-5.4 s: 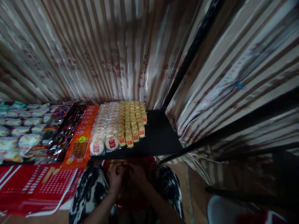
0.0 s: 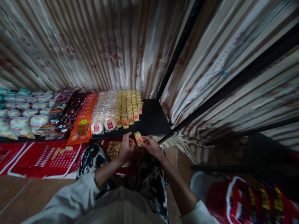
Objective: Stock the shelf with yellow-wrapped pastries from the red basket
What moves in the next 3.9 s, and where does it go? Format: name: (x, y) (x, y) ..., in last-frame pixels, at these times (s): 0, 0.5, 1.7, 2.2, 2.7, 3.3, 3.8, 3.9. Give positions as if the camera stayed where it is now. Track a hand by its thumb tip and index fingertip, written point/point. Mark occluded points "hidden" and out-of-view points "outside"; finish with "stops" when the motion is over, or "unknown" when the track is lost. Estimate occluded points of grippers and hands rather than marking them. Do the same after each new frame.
yellow-wrapped pastry: (139, 139) (145, 119) (141, 110) stops
yellow-wrapped pastry: hidden hidden hidden hidden hidden (127, 149) (133, 142) (133, 141)
left hand: (132, 141)/(132, 134) (147, 131)/(148, 123) (147, 120)/(145, 113) (129, 150)/(133, 150) (122, 162)/(124, 162) (121, 152)/(124, 148) (127, 144)/(127, 137) (129, 142)/(128, 137)
right hand: (140, 142)/(139, 139) (146, 123)/(146, 121) (143, 115)/(143, 111) (136, 136)/(134, 136) (128, 161)/(125, 160) (129, 150)/(129, 149) (134, 146)/(135, 142) (136, 145)/(136, 141)

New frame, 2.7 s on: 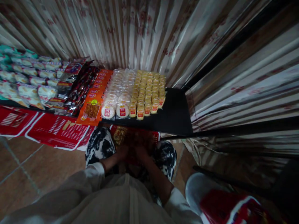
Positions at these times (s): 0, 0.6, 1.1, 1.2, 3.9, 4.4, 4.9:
yellow-wrapped pastry: hidden (137, 142) (148, 140) (149, 139) (167, 83) stops
left hand: (129, 150)/(130, 150) (131, 143)/(134, 140) (140, 140)/(141, 131) (143, 138)/(143, 132) (173, 123)/(181, 122) (139, 146)/(141, 147) (142, 143)/(141, 142)
right hand: (135, 151)/(132, 148) (140, 144)/(140, 142) (148, 144)/(149, 139) (150, 143)/(151, 138) (182, 106)/(180, 103) (140, 141)/(138, 139) (141, 140)/(139, 135)

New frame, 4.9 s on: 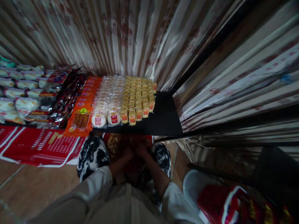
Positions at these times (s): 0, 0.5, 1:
left hand: (137, 148)/(136, 147) (131, 150)/(133, 143) (133, 145)/(131, 136)
right hand: (135, 146)/(133, 140) (137, 146)/(136, 138) (141, 150)/(142, 147)

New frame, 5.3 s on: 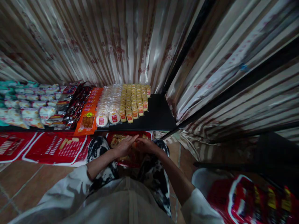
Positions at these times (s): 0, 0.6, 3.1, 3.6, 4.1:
yellow-wrapped pastry: hidden (149, 127) (148, 95) stops
left hand: (129, 148)/(138, 136) (146, 124)/(153, 122) unknown
right hand: (138, 147)/(134, 143) (150, 129)/(149, 127) (130, 141)/(128, 140) (131, 149)/(129, 149) (128, 147)/(126, 146)

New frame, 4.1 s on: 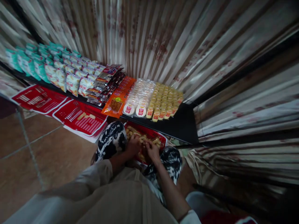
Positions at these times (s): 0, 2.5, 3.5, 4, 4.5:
yellow-wrapped pastry: hidden (157, 160) (163, 164) (173, 154) (175, 146)
left hand: (139, 142)/(141, 138) (154, 163)/(154, 164) (161, 167)/(161, 168) (172, 157)/(168, 158) (176, 149)/(171, 150)
right hand: (147, 143)/(144, 141) (159, 159)/(158, 159) (167, 163)/(163, 160) (176, 152)/(172, 148) (179, 146)/(174, 143)

